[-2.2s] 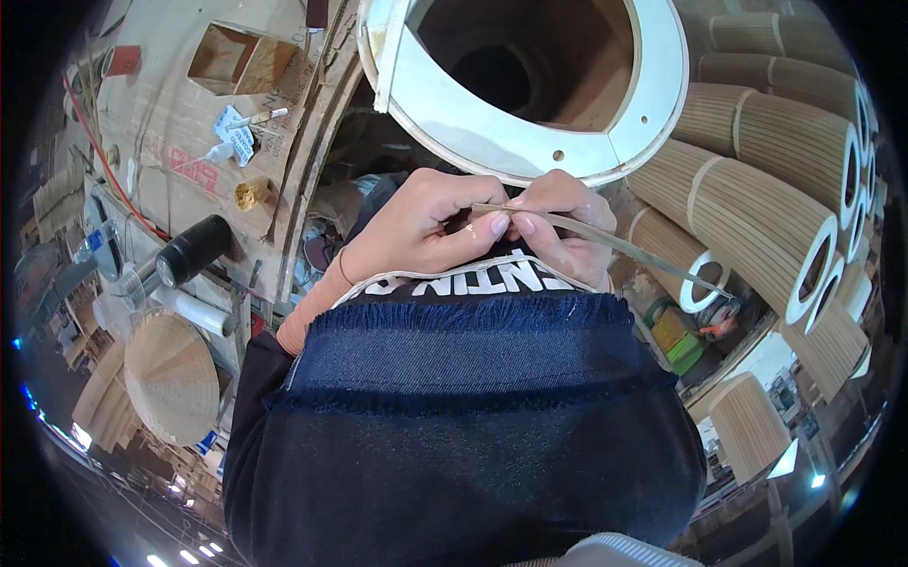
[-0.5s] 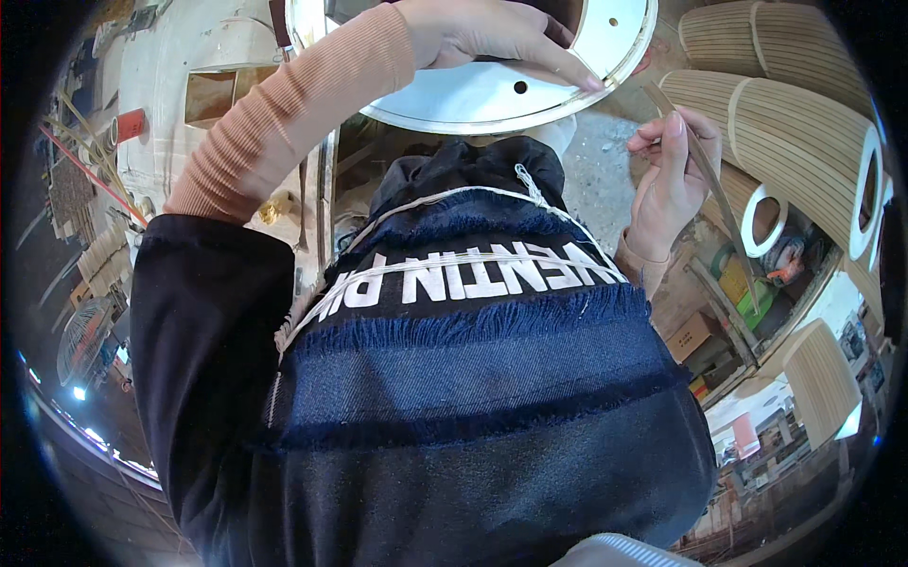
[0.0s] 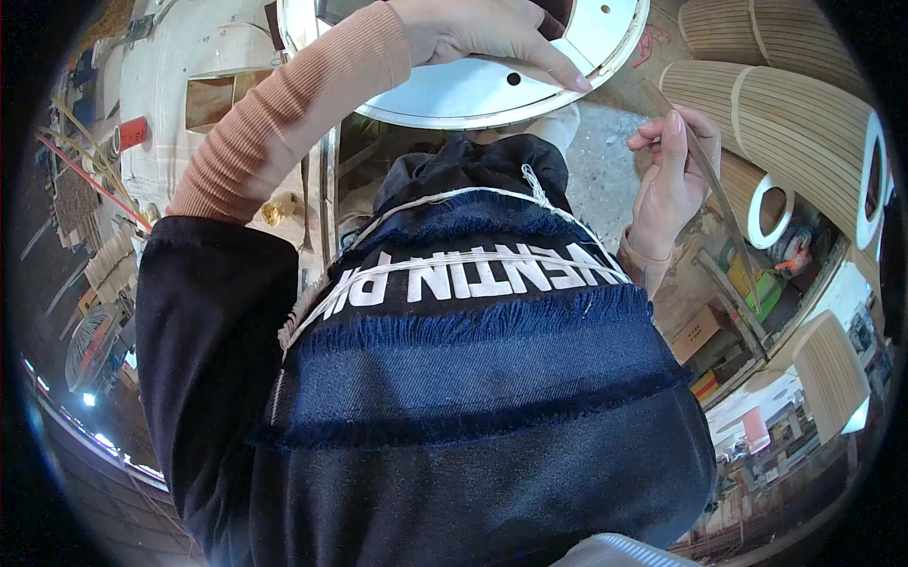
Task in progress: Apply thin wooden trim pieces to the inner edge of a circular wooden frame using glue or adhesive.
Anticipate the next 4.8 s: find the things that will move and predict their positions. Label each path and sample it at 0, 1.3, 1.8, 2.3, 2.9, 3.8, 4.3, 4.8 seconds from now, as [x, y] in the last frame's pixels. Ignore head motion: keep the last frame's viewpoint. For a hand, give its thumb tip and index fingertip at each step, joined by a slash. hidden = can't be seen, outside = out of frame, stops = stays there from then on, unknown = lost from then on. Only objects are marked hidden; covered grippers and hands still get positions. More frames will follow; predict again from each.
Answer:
thin wooden trim strip: [717, 190] [707, 149] [725, 159] [725, 99] [731, 99] [741, 130] [690, 216] [747, 184]
left hand: [595, 97]/[547, 55] [565, 74]/[555, 41] [563, 56]/[543, 57] [557, 54]/[541, 62] [573, 44]/[556, 58] [578, 62]/[554, 67] [561, 123]/[557, 48] [583, 108]/[540, 66]
right hand: [672, 117]/[672, 106] [573, 109]/[577, 100] [556, 114]/[567, 107] [584, 94]/[585, 95] [565, 95]/[571, 84] [585, 99]/[588, 91] [598, 123]/[596, 106] [606, 108]/[607, 91]

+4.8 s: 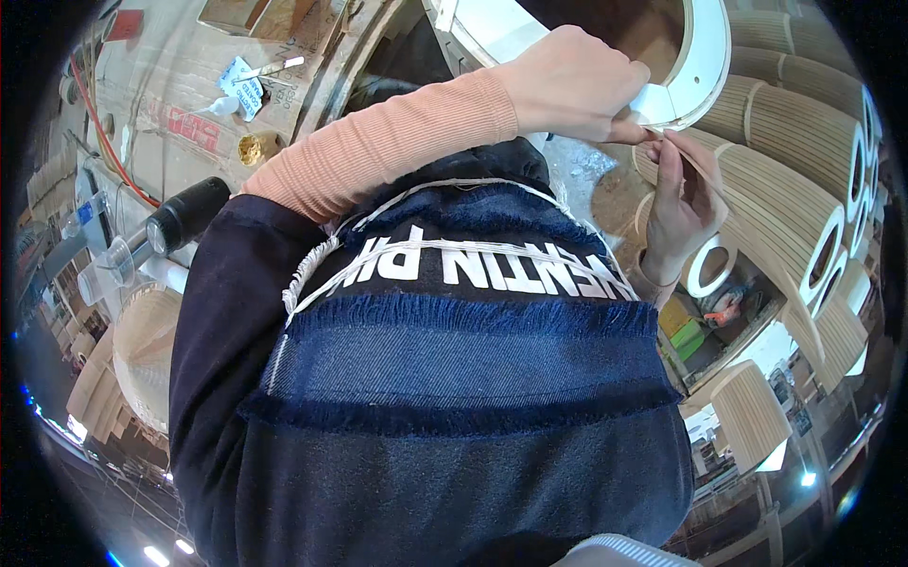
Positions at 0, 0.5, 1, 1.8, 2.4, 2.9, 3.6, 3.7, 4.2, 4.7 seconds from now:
thin wooden trim strip: [749, 230] [756, 97] [701, 17] [722, 26] [670, 232] [702, 214] [719, 231] [717, 231] [734, 205] [741, 184]
left hand: [632, 136]/[608, 89] [644, 140]/[611, 95] [641, 134]/[602, 98] [629, 108]/[603, 104] [613, 107]/[603, 81] [628, 104]/[598, 88] [635, 110]/[599, 115] [638, 110]/[600, 114] [638, 113]/[597, 112] [639, 117]/[599, 109]
right hand: [660, 143]/[666, 131] [666, 109]/[667, 104] [650, 80]/[653, 87] [654, 83]/[654, 90] [641, 182]/[649, 171] [680, 166]/[684, 151] [667, 170]/[670, 157] [662, 166]/[662, 154] [655, 145]/[651, 137] [655, 132]/[653, 126]

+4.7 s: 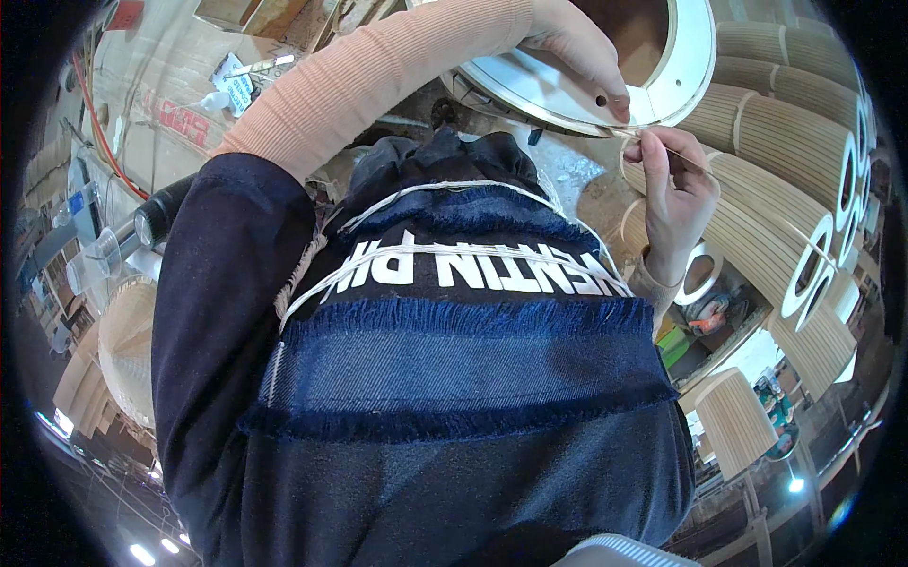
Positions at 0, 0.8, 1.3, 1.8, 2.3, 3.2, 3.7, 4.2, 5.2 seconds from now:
thin wooden trim strip: [726, 187] [717, 171] [707, 155] [678, 165] [662, 172] [600, 5] outside [562, 226] [649, 215]
left hand: [624, 120]/[585, 113] [623, 118]/[596, 115] [603, 115]/[583, 114] [623, 97]/[602, 105] [652, 95]/[607, 106] [665, 65]/[579, 83] [660, 81]/[597, 89] [633, 84]/[587, 90] [571, 132]/[564, 95]
right hand: [640, 135]/[638, 129] [616, 132]/[623, 128] [620, 135]/[638, 112] [558, 170]/[603, 140] [534, 162]/[578, 134] [540, 162]/[583, 123] [585, 123]/[581, 110] [557, 170]/[561, 148] [684, 140]/[690, 125]

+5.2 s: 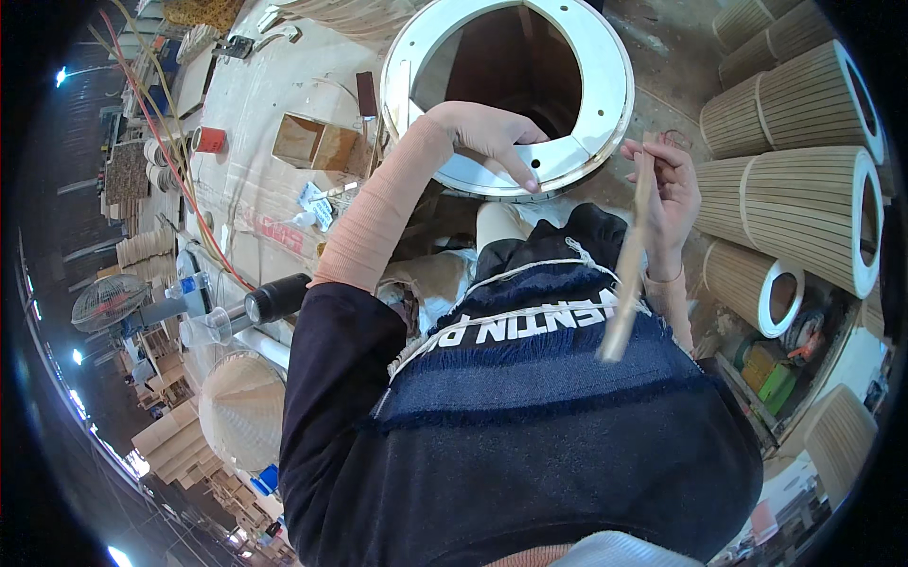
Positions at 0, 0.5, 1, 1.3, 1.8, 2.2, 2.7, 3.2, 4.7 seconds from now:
thin wooden trim strip: [637, 244] [687, 146] [682, 149] [678, 144] [685, 146] [646, 164] [625, 153] [619, 143] [622, 143]
right hand: [642, 160]/[643, 143] [653, 155]/[638, 156] [639, 157]/[625, 154] [626, 156]/[613, 152] [634, 157]/[622, 151] [574, 177]/[568, 171] [571, 173]/[565, 171] [570, 167]/[568, 165] [564, 179]/[562, 168]

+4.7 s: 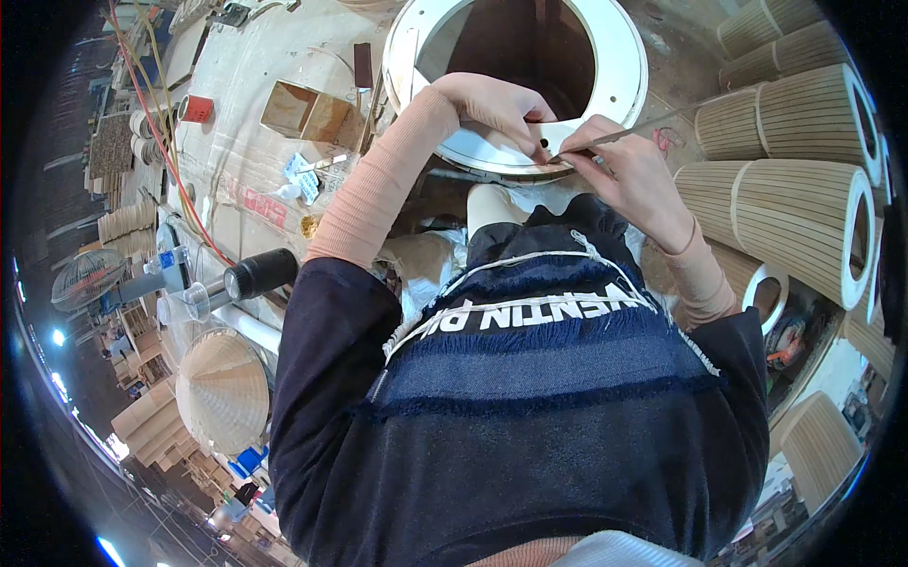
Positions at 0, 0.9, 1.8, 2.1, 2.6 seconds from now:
thin wooden trim strip: [631, 130] [658, 169] [614, 61] [644, 89] [699, 136]
left hand: [530, 164]/[549, 153] [555, 151]/[549, 151] [546, 132]/[541, 140] [554, 130]/[541, 140] [556, 167]/[544, 146]
right hand: [569, 160]/[568, 149] [573, 170]/[570, 159] [567, 139]/[576, 146] [571, 132]/[578, 140] [642, 130]/[632, 138]

